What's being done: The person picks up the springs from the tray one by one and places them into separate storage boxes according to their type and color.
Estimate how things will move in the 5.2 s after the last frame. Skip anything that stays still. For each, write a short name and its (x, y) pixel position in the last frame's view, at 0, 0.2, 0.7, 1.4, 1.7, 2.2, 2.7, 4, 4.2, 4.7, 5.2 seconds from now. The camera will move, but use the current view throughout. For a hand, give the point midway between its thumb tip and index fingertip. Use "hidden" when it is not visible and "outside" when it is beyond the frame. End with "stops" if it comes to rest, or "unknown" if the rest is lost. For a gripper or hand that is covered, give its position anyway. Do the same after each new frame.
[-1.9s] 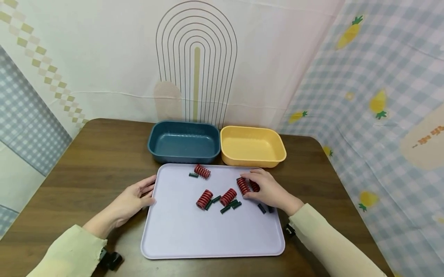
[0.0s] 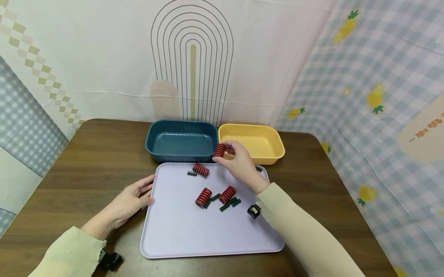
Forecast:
large red spring: (220, 152) (212, 146) (202, 143) (200, 143) (157, 138) stops
right hand: (219, 151) (212, 145) (203, 142) (202, 143) (202, 143) (204, 142) (225, 154) (258, 193) (258, 198) (261, 205) (261, 204)

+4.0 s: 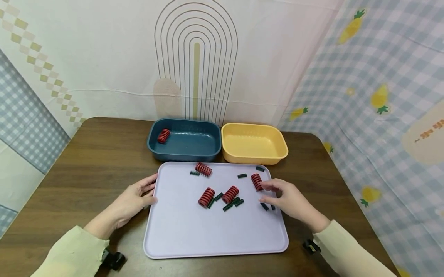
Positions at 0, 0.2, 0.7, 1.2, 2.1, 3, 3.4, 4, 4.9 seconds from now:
small dark green spring: (264, 206) (264, 206) (264, 206) (263, 202) (264, 179) (263, 147) (260, 146) (257, 149) (238, 152)
right hand: (261, 193) (262, 198) (264, 205) (265, 205) (267, 181) (264, 150) (262, 148) stops

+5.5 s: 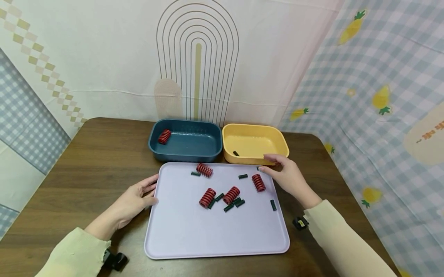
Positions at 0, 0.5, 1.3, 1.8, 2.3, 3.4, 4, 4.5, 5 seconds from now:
small dark green spring: (273, 205) (273, 205) (273, 205) (273, 202) (273, 196) (266, 160) (263, 151) stops
right hand: (263, 163) (269, 188) (271, 202) (271, 202) (271, 197) (265, 161) (260, 151) stops

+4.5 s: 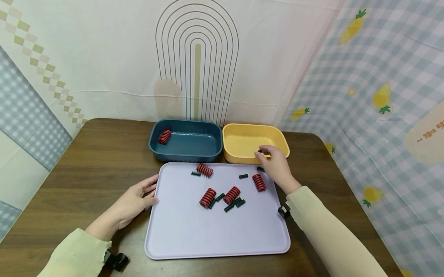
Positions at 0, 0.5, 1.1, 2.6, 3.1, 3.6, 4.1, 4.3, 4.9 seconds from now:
small dark green spring: (259, 151) (259, 151) (264, 140) stops
large red spring: (259, 183) (259, 183) (259, 183) (259, 183) (259, 182) (259, 182) (259, 182) (258, 182) (250, 172)
right hand: (258, 150) (258, 150) (258, 149) (258, 181) (259, 182) (258, 182) (257, 182) (256, 182) (248, 173)

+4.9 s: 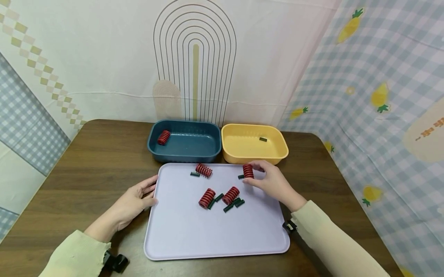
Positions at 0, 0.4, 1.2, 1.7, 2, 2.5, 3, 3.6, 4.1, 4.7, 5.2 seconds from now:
large red spring: (248, 172) (239, 160) (214, 144) (213, 144) (212, 145) (184, 142) stops
right hand: (247, 173) (237, 161) (213, 144) (211, 144) (211, 144) (212, 144) (230, 154) (256, 169) (261, 171) (260, 172) (261, 175)

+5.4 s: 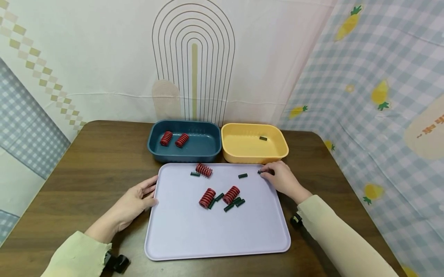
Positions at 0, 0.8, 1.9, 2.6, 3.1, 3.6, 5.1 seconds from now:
small dark green spring: (260, 172) (270, 150) (263, 145) (261, 148) hidden hidden hidden
right hand: (262, 173) (272, 152) (265, 146) (264, 147) (262, 147) (255, 156) (243, 177)

